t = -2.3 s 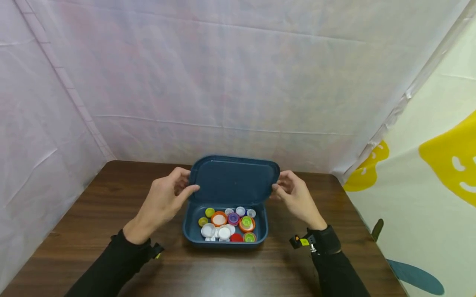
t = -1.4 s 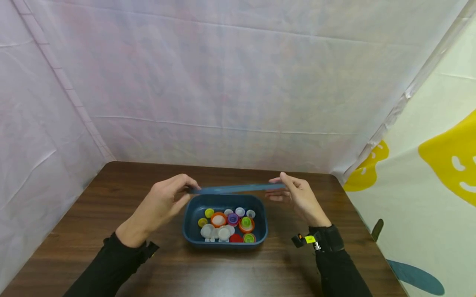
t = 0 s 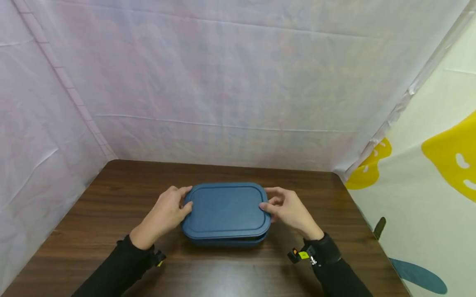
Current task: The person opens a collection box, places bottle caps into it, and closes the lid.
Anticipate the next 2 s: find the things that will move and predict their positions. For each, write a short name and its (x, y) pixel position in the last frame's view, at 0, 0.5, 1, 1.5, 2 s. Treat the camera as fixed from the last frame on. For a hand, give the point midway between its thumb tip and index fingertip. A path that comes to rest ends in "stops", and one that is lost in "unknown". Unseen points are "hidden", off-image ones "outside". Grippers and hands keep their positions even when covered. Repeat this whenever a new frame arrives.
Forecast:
left hand: (191, 195) (193, 199) (197, 199) (198, 200) (227, 208)
right hand: (260, 197) (259, 203) (261, 206) (261, 204) (240, 203)

